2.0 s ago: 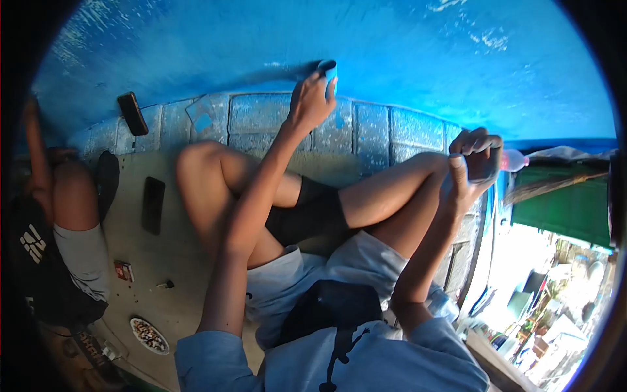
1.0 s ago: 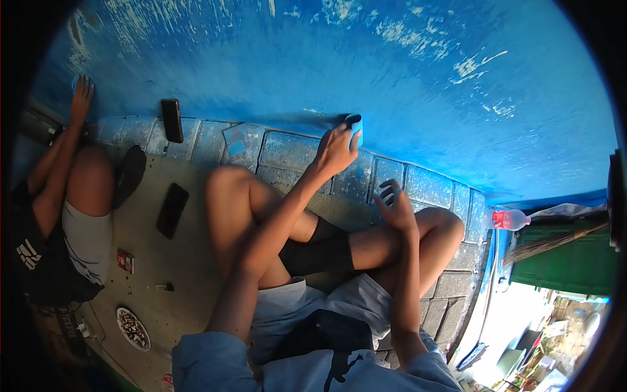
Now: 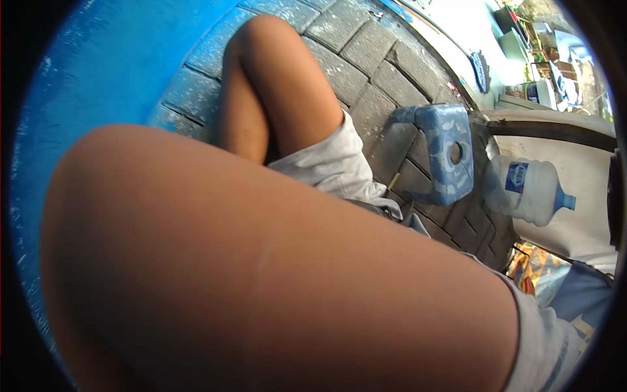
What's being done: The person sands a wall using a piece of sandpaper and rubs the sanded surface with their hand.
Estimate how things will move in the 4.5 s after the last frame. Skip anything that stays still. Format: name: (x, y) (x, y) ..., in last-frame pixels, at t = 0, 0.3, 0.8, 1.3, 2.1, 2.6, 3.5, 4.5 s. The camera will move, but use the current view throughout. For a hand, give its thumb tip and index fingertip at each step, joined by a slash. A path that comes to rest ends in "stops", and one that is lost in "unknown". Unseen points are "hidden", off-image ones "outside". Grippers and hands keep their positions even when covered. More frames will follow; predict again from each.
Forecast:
blue sandpaper sheet: (120, 138) (120, 139) (120, 141) (106, 148) (112, 141) (93, 141) (98, 130) (127, 127)
left hand: (121, 137)/(121, 145) (123, 134)/(121, 144) (122, 138)/(125, 146) (106, 145)/(109, 148) (111, 139)/(114, 140) (95, 139)/(96, 138) (101, 130)/(105, 131) (127, 125)/(136, 129)
right hand: (160, 328)/(144, 322) (175, 333)/(160, 326) (152, 343)/(139, 332) (193, 169)/(194, 154) (201, 162)/(204, 145) (198, 164)/(203, 146) (196, 166)/(200, 150) (153, 126)/(160, 93)

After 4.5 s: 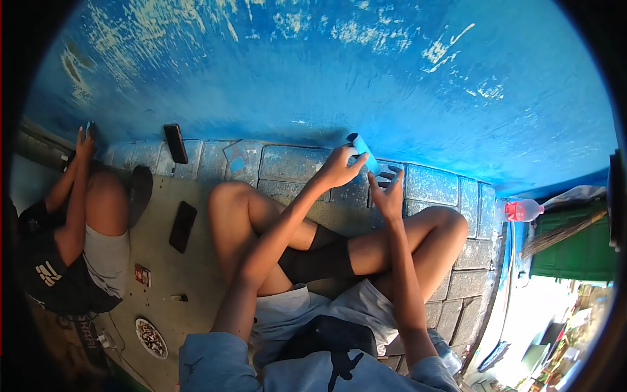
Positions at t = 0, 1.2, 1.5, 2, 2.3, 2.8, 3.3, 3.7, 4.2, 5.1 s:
blue sandpaper sheet: (364, 153) (372, 161) (372, 163) (369, 165) (368, 165) (367, 166) (364, 166) (357, 171) (349, 181) (383, 131)
left hand: (368, 155)/(363, 160) (188, 228)/(173, 200) (190, 227)/(177, 195) (192, 228)/(175, 194) (192, 228)/(173, 194) (192, 228)/(173, 195) (190, 218)/(175, 190) (321, 177)/(310, 165) (346, 173)/(345, 179) (390, 127)/(379, 132)
right hand: (369, 175)/(391, 167) (388, 163)/(384, 162) (388, 164)/(384, 163) (387, 165)/(381, 165) (386, 165)/(381, 165) (384, 165)/(380, 164) (382, 165)/(381, 165) (376, 167)/(382, 171) (362, 176)/(377, 172) (363, 184)/(371, 183)

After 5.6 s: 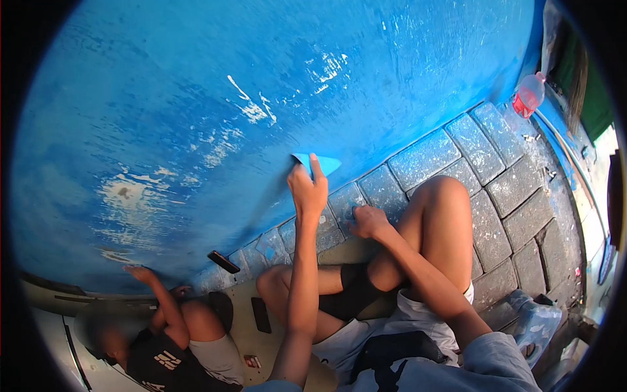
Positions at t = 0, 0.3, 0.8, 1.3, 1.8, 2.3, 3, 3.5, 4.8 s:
blue sandpaper sheet: (317, 165) (338, 174) (340, 173) (332, 178) (310, 197) (330, 206) (400, 74) hidden hidden
left hand: (313, 158)/(315, 165) (339, 169)/(338, 173) (344, 168)/(342, 171) (328, 175)/(329, 177) (306, 197)/(308, 198) (310, 212)/(318, 205) (339, 220)/(341, 215) (338, 221)/(330, 208) (356, 231)/(357, 227)
right hand: (346, 225)/(359, 218) (345, 227)/(358, 219) (345, 228)/(358, 219) (347, 227)/(358, 219) (343, 227)/(355, 220) (349, 186)/(341, 219) (386, 91)/(388, 81) unknown

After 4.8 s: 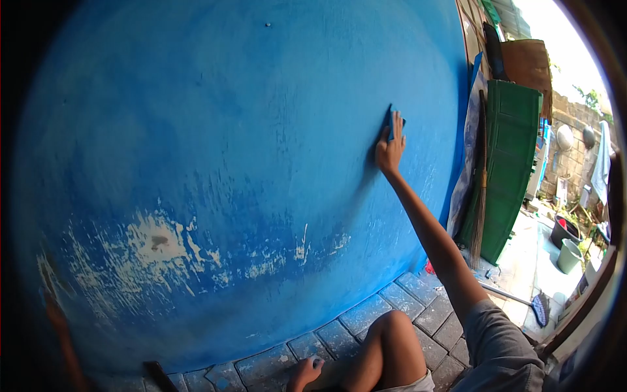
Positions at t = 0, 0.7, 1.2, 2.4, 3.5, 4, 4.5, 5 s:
blue sandpaper sheet: (394, 122) (369, 99) (362, 91) (396, 110) (387, 123) (355, 133) (298, 212) (283, 207)
right hand: (386, 130)/(395, 112) (364, 111)/(369, 89) (368, 117)/(361, 82) (396, 134)/(400, 107) (393, 149)/(392, 119) (370, 162)/(364, 128) (321, 217)/(306, 196) (314, 221)/(291, 198)

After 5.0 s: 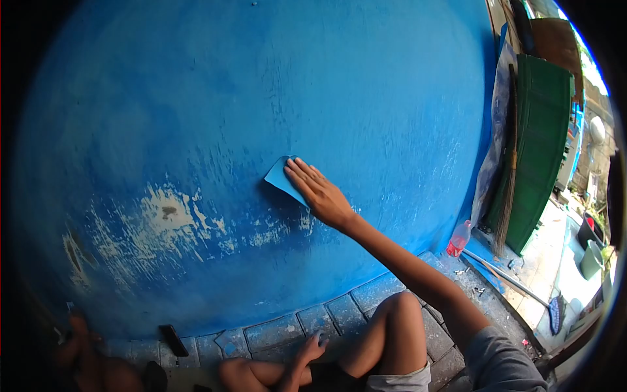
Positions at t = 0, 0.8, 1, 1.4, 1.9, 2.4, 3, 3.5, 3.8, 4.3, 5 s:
blue sandpaper sheet: (283, 177) (329, 102) (328, 95) (309, 91) (327, 93) (327, 103) (326, 110) (294, 131) (290, 136) (263, 177) (315, 265)
right hand: (317, 192)/(289, 168) (325, 130)/(332, 95) (307, 117)/(329, 83) (304, 107)/(306, 78) (317, 109)/(314, 82) (324, 120)/(321, 93) (332, 130)/(321, 105) (304, 149)/(290, 125) (304, 156)/(281, 137) (283, 189)/(255, 178) unknown

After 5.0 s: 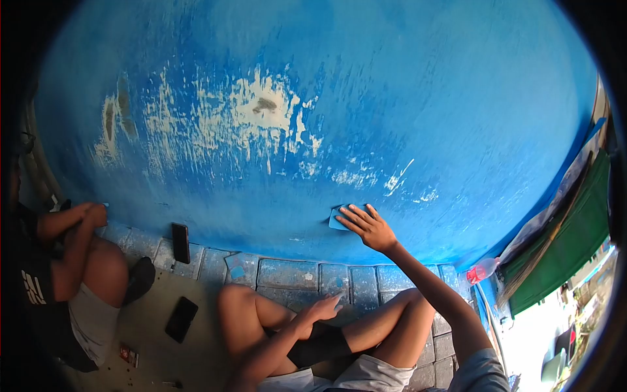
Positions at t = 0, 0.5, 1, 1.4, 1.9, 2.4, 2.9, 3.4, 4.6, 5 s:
blue sandpaper sheet: (376, 227) (369, 268) (363, 282) stops
left hand: (341, 307)/(343, 292) (312, 213)/(292, 192) (315, 141)/(288, 112) (331, 140)/(309, 107) (342, 144)/(326, 109) (354, 154)/(349, 120) (376, 146)/(371, 110) unknown

